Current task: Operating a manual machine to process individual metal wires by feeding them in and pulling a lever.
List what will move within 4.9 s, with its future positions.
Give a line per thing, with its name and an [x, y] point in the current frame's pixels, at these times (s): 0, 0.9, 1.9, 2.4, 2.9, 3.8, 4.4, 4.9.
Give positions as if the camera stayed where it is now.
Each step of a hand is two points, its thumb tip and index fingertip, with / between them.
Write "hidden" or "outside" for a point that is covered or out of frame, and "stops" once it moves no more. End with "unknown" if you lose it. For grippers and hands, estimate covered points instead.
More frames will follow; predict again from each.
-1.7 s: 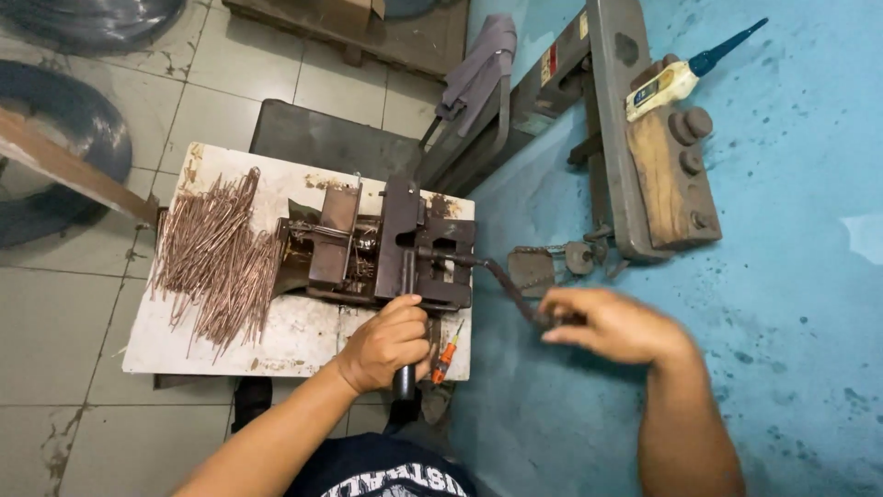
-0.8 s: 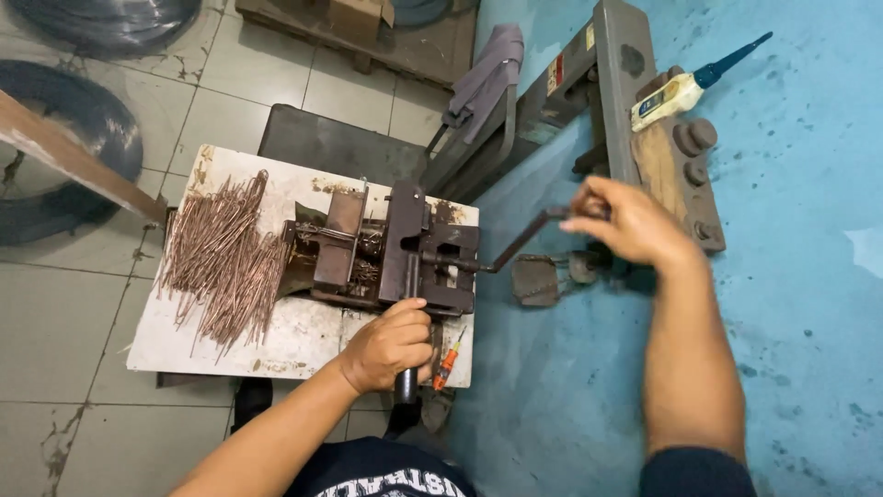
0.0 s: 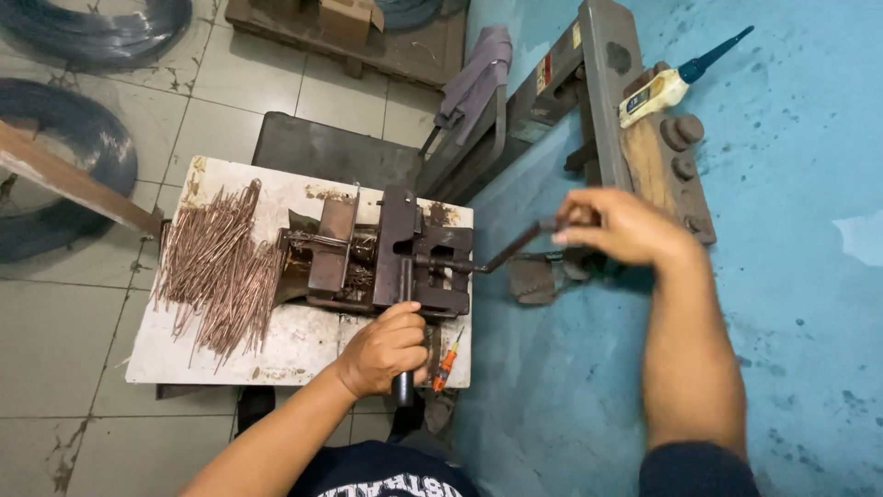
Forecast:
black hinged lever with clamp plate: [404, 290] [402, 290] [414, 275] [415, 116] [406, 95] stops
metal crank handle: [513, 247] [507, 232] [499, 322] [516, 326] [495, 301] [489, 284] stops
left hand: [434, 367]/[418, 361] [433, 366]/[416, 362] [457, 334]/[429, 349] [455, 92]/[433, 78] [396, 125]/[396, 70] [252, 258]/[251, 242] [268, 230]/[260, 229] [282, 223]/[275, 208]
right hand: [554, 248]/[553, 223] [538, 206]/[540, 192] [468, 350]/[488, 368] [479, 345]/[494, 359] [467, 321]/[480, 317] [359, 373]/[361, 362] [389, 371]/[390, 363] [363, 341]/[362, 312]

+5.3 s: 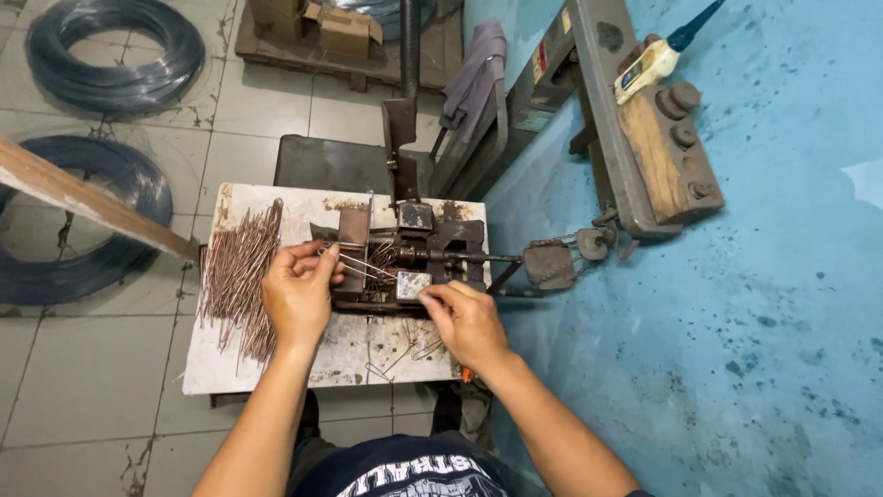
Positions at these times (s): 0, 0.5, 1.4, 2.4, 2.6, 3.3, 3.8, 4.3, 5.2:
black hinged lever with clamp plate: [406, 105] [406, 105] [406, 105] [406, 105] [406, 105] [406, 105] [409, 96] [427, 245] [422, 287]
metal crank handle: [504, 276] [504, 276] [504, 276] [492, 261] [490, 282] [487, 280] [491, 297] [537, 259] [523, 291]
bent copper-colored wire: [364, 266] [396, 249] [379, 243] hidden hidden hidden hidden hidden hidden
left hand: [335, 251]/[320, 246] [361, 264]/[362, 247] [366, 263]/[374, 256] [368, 282]/[387, 233] [370, 281]/[384, 230] [374, 123]/[364, 125] [434, 31]/[431, 32] [482, 270]/[450, 288] [461, 378]/[438, 363]
right hand: [424, 301]/[419, 295] [446, 252]/[442, 254] [438, 316]/[431, 301] [485, 282]/[481, 260] [482, 326]/[488, 301] [464, 323]/[481, 298] [481, 348]/[488, 337] [560, 274]/[570, 258] [561, 336]/[552, 322]

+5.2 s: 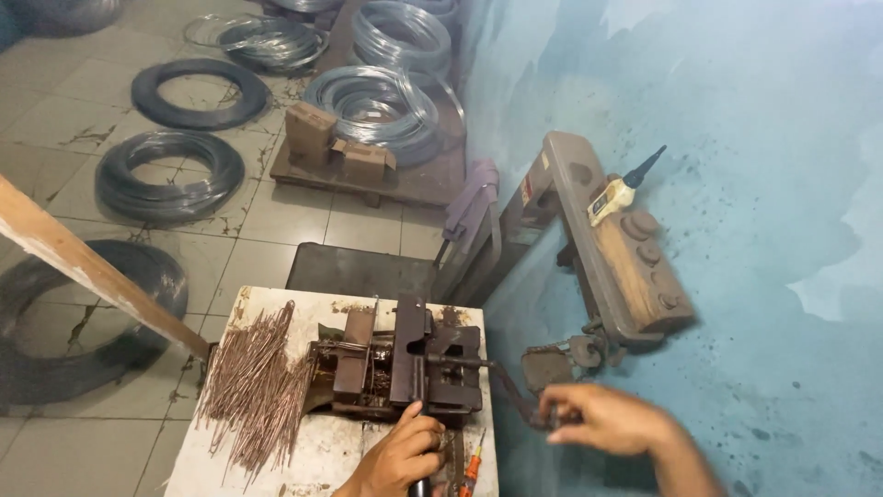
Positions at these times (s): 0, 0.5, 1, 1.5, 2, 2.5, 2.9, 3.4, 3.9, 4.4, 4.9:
black hinged lever with clamp plate: [417, 387] [418, 381] [419, 383] [417, 385] [417, 383] [418, 385] [418, 379] [419, 380] [423, 372] [427, 248] [413, 223]
metal crank handle: [513, 393] [490, 367] [511, 328] [490, 403] [496, 320] [503, 408] [496, 316] [490, 371] [499, 398] [520, 398] [510, 392]
left hand: [451, 484]/[430, 468] [454, 447]/[430, 464] [453, 450]/[430, 464] [450, 446]/[429, 463] [448, 452]/[429, 465] [448, 452]/[429, 469] [448, 447]/[429, 462] [449, 446]/[427, 463] [455, 442]/[434, 452] [458, 210]/[446, 213] [413, 221]/[405, 190]
right hand: [551, 440]/[543, 426] [485, 381]/[485, 379] [538, 316]/[544, 307] [495, 470]/[493, 444] [505, 287]/[505, 272] [529, 477]/[530, 459] [506, 286]/[501, 271] [481, 393]/[498, 395] [479, 443]/[518, 468] [497, 425]/[514, 437] [488, 421]/[504, 426]

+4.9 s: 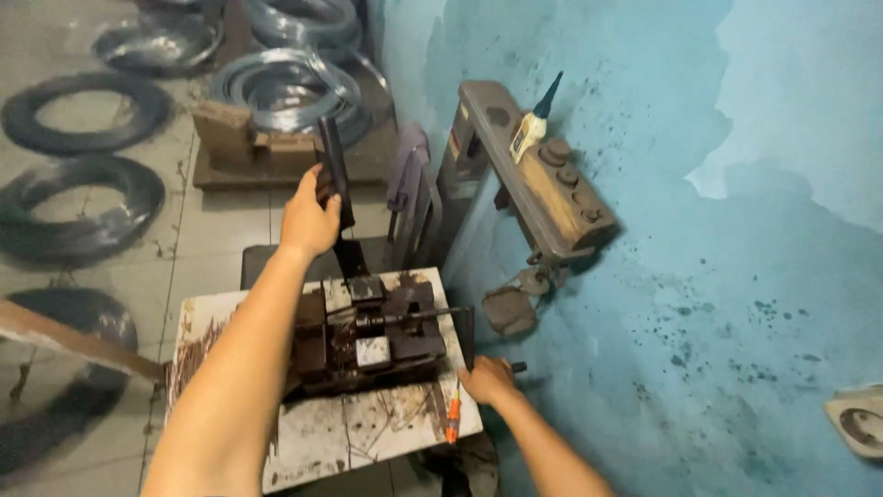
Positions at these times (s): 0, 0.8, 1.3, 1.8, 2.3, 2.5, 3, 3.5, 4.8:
metal crank handle: [469, 338] [453, 322] [453, 322] [453, 322] [453, 322] [453, 322] [453, 322] [453, 322] [442, 292]
bent copper-colored wire: hidden hidden hidden [277, 364] [343, 336] [346, 321] [338, 327] [328, 326] hidden
left hand: [336, 198]/[321, 168] [264, 380]/[258, 376] [261, 369]/[262, 372] [253, 347]/[233, 335] [304, 341]/[285, 345] [310, 347]/[295, 339] [335, 360]/[325, 330] [336, 342]/[333, 333] [324, 350]/[337, 315]
right hand: [460, 371]/[477, 372] [428, 403]/[437, 381] [454, 416]/[462, 399] [380, 413]/[375, 393] [392, 334]/[389, 331] [400, 312]/[400, 313] [378, 320]/[381, 322] [370, 351]/[370, 349] [449, 325]/[441, 281]

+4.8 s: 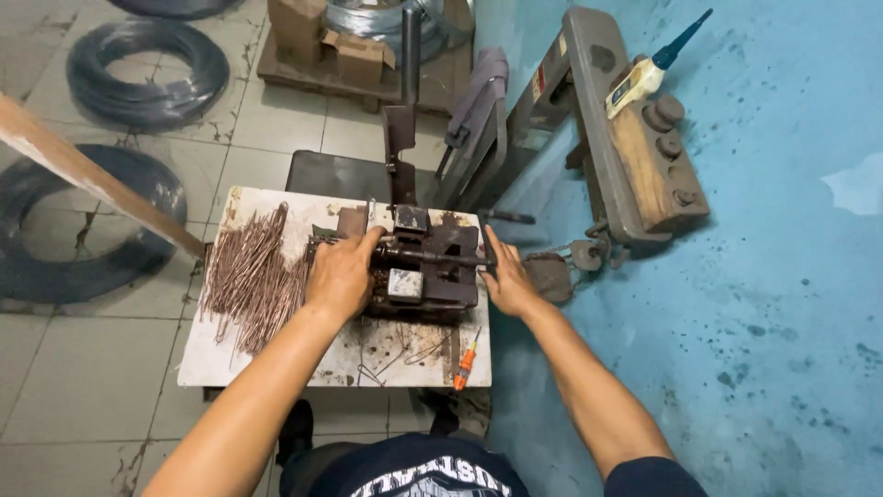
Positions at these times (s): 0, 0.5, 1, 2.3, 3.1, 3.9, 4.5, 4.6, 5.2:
black hinged lever with clamp plate: [404, 110] [404, 110] [410, 113] [412, 281] stops
metal crank handle: [487, 242] [482, 287] [482, 298] [485, 303] [486, 307] [491, 309] [487, 281] [488, 307] [486, 245]
left hand: [358, 267]/[378, 236] [367, 280]/[371, 235] [419, 84]/[391, 48] [438, 342]/[421, 346] [436, 338]/[423, 346] [436, 336]/[422, 343] [441, 347]/[427, 344] stops
right hand: [486, 277]/[490, 229] [469, 328]/[479, 302] [471, 349]/[475, 326] [485, 347]/[486, 335] [486, 350]/[491, 340] [506, 366]/[508, 354] [491, 319]/[495, 315] [486, 356]/[495, 345] [490, 229]/[493, 227]

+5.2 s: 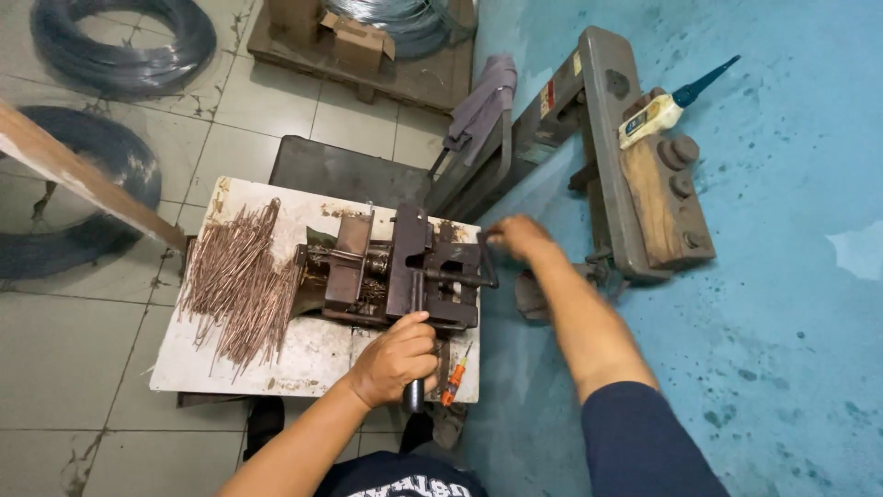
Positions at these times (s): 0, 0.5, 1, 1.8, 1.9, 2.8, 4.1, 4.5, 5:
black hinged lever with clamp plate: [415, 294] [421, 286] [432, 157] [420, 123] stops
metal crank handle: [487, 260] [523, 338] [589, 396] [521, 347] [507, 335] [478, 300] stops
bent copper-colored wire: hidden hidden hidden hidden hidden hidden [274, 238] [257, 264] [377, 262]
left hand: [445, 372]/[427, 370] [459, 359]/[439, 359] [468, 128]/[445, 113] [377, 250]/[382, 236] [359, 260]/[367, 244] [261, 264]/[255, 254] [289, 226]/[281, 225] [237, 221]/[237, 220] [317, 258]/[320, 251]
right hand: [492, 244]/[494, 241] [470, 365]/[492, 379] [513, 378]/[547, 393] [483, 358]/[496, 350] [483, 353]/[493, 335] [429, 404]/[431, 390] [279, 331]/[283, 290] [272, 306]/[271, 301] [432, 274]/[434, 270]

